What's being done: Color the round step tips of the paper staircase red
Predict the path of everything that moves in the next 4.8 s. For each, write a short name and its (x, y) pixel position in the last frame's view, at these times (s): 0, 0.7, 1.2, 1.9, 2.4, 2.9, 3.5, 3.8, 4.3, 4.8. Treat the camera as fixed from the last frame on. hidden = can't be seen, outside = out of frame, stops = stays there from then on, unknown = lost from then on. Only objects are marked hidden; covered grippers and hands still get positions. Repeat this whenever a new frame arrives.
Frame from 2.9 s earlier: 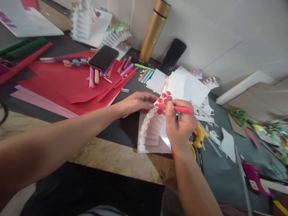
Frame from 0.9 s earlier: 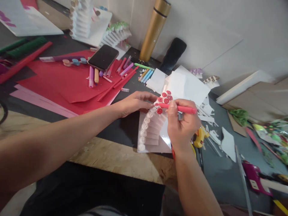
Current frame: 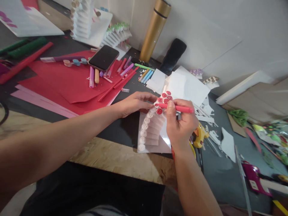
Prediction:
red marker pen: (175, 107) (178, 107) (177, 107) (180, 106) (178, 106) stops

